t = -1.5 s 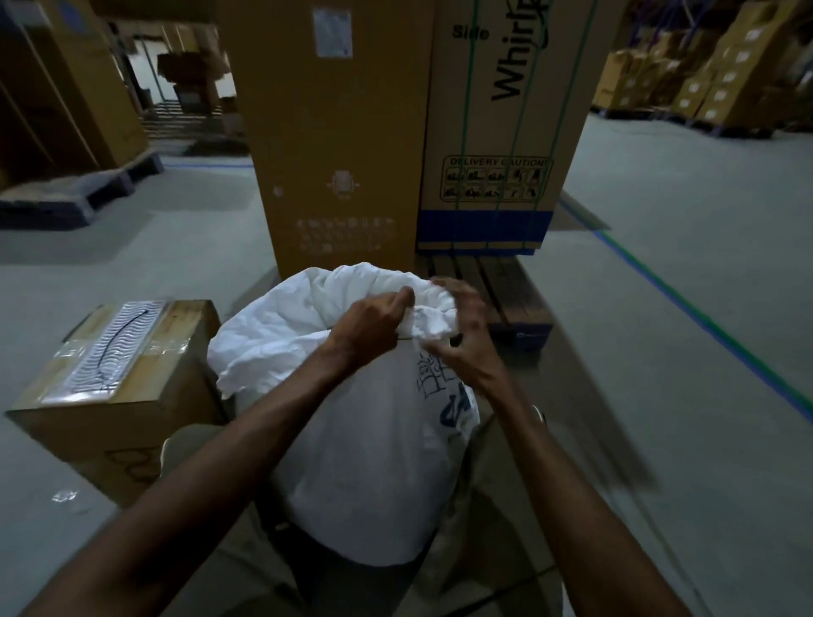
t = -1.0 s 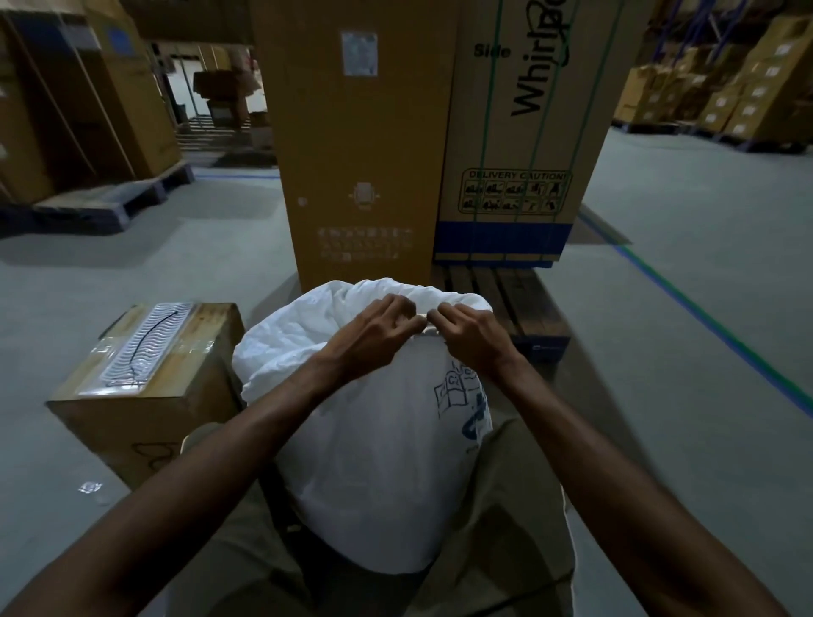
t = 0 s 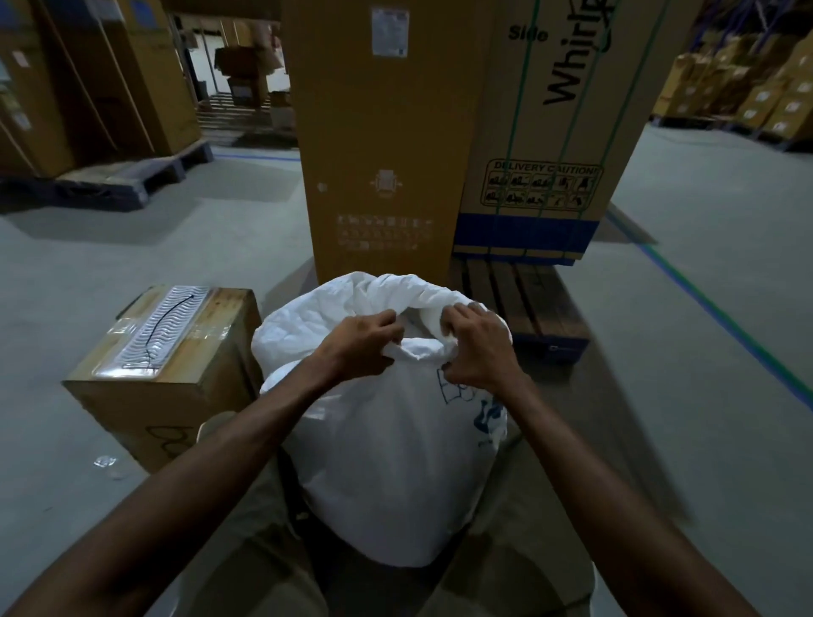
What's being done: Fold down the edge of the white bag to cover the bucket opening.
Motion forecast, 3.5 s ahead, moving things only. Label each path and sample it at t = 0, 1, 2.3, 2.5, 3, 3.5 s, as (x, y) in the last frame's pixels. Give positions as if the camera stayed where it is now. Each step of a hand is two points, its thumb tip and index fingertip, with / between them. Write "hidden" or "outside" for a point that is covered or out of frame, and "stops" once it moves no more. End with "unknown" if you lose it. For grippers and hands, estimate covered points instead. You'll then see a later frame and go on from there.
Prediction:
white woven sack: (387, 410) (377, 402) stops
left hand: (386, 361)/(395, 341) (361, 326)/(374, 314) (320, 316)/(321, 330) (328, 333)/(295, 329) (304, 318)/(320, 336) (252, 345)/(269, 342)
right hand: (444, 365)/(446, 332) (385, 355)/(391, 330) (343, 382)/(353, 368) (346, 395)/(330, 382) (312, 397)/(341, 384) (288, 399)/(321, 381)

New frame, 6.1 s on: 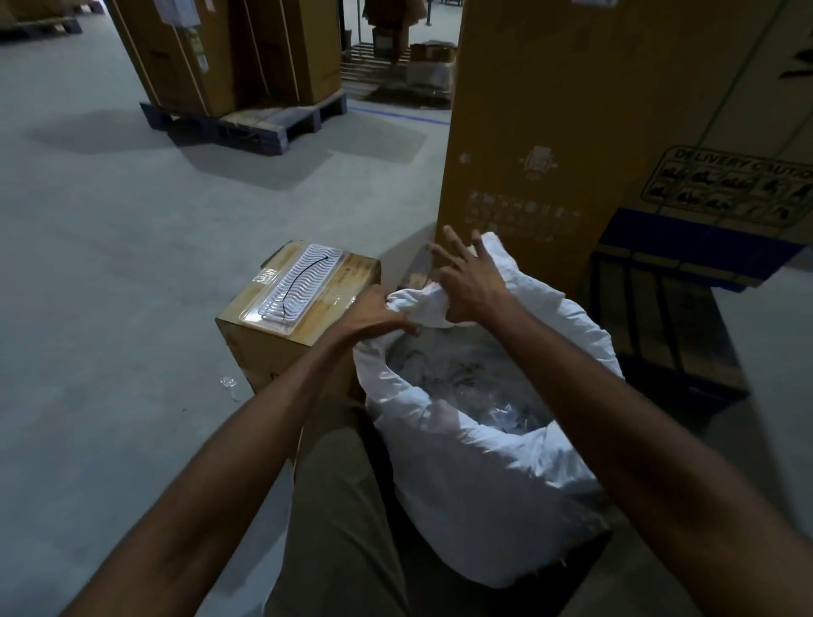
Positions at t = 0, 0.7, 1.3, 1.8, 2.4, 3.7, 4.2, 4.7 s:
white woven sack: (489, 420) (481, 427) (492, 425) (486, 429) (488, 431) (495, 414) (498, 401) (507, 398)
left hand: (423, 333)/(402, 311) (424, 321)/(422, 326) (432, 331)/(425, 328) (445, 345)/(445, 321) (456, 340)/(456, 312) (497, 323)/(493, 326) (511, 315)/(497, 301) (512, 298)/(500, 309)
right hand: (446, 312)/(434, 275) (453, 326)/(430, 281) (476, 335)/(462, 289) (483, 315)/(480, 302) (491, 338)/(493, 322) (512, 342)/(513, 318) (518, 331)/(530, 321) (531, 342)/(544, 321)

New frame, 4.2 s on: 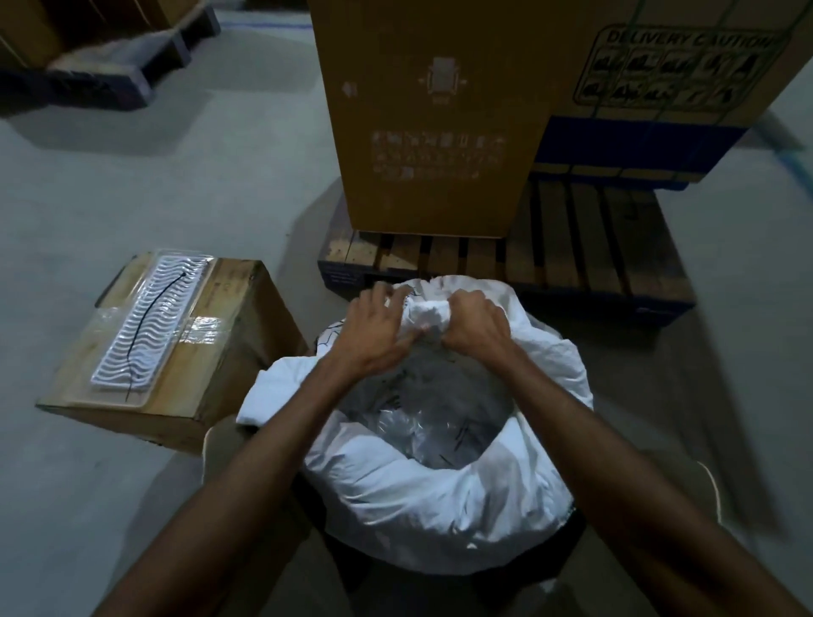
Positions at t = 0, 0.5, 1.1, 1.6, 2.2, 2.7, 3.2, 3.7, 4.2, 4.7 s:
white woven sack: (426, 426) (437, 420) (435, 417) (438, 423) (444, 425) (455, 425) (454, 425) (445, 421) (442, 438) (427, 479)
left hand: (423, 320)/(408, 298) (425, 291)/(412, 308) (463, 306)/(451, 296) (482, 319)/(490, 279) (510, 328)/(523, 307) (555, 351)/(581, 324) (587, 340)/(577, 342) (595, 329)/(580, 327) (532, 464)/(537, 455) (489, 525)/(488, 492)
right hand: (440, 329)/(453, 311) (458, 338)/(470, 307) (473, 338)/(485, 293) (492, 329)/(503, 316) (515, 344)/(524, 335) (555, 361)/(543, 339) (584, 360)/(558, 372) (588, 380)/(564, 381) (600, 392)/(572, 399) (594, 463)/(561, 443)

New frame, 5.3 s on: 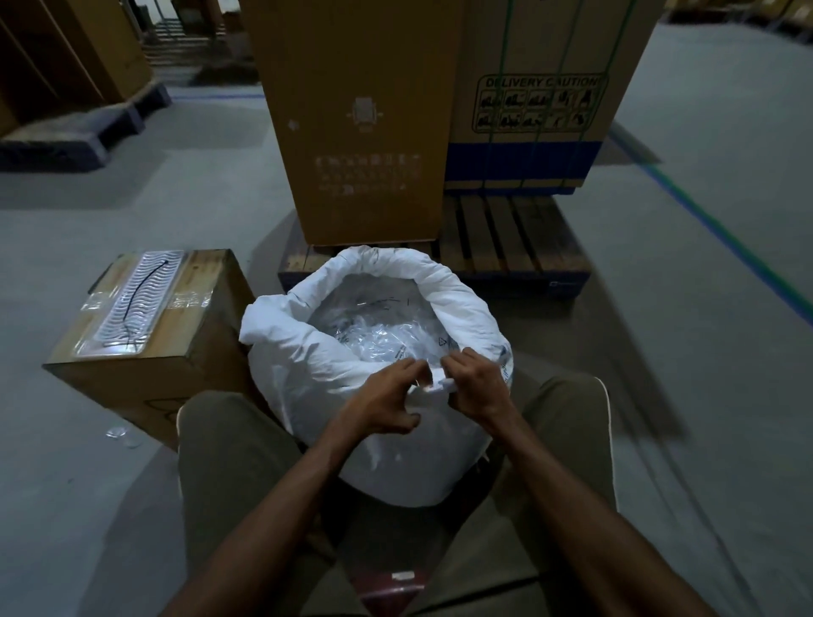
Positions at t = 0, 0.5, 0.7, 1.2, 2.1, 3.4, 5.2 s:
white woven sack: (379, 371) (378, 367) (380, 365) (379, 366) (382, 363) (372, 351) hidden
left hand: (411, 414)/(423, 383) (416, 392)/(416, 408) (401, 419)/(410, 378) (378, 403)/(388, 419) (304, 396)/(320, 383) (277, 360)/(283, 363) unknown
right hand: (464, 397)/(452, 381) (418, 418)/(419, 378) (444, 403)/(440, 390) (410, 426)/(406, 395) (368, 426)/(364, 384) (336, 425)/(334, 409) unknown

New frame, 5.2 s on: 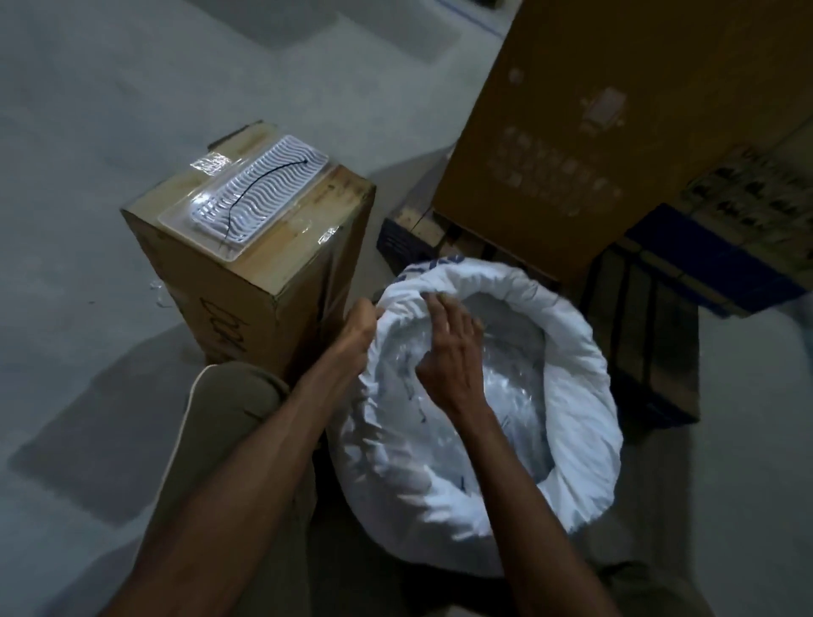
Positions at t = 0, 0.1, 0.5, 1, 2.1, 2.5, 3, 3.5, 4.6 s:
white woven sack: hidden (476, 415) (473, 392) (471, 382) (468, 377) (469, 385) (465, 383) (468, 388) (496, 396)

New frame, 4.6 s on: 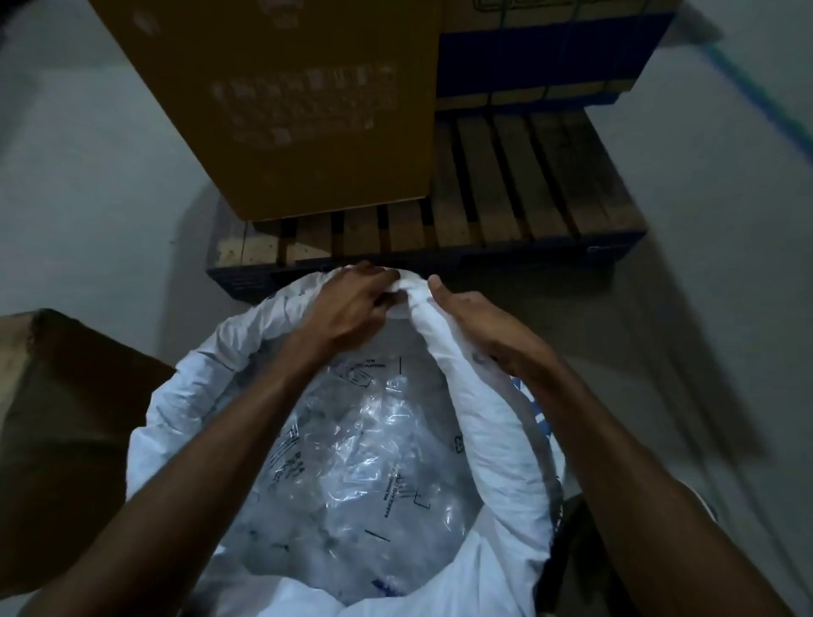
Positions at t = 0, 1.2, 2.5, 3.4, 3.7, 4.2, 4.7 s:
white woven sack: (353, 458) (383, 488) (374, 525) (367, 520) (363, 555) (363, 610) outside
left hand: (399, 291)/(394, 293) (524, 348)/(508, 331) (513, 546)/(480, 493) (487, 602)/(477, 546) outside/(475, 574) outside outside
right hand: (426, 276)/(419, 304) (516, 360)/(500, 365) (557, 433)/(565, 431) (521, 430)/(527, 435) (490, 540)/(473, 534) outside/(457, 607) outside/(435, 610)

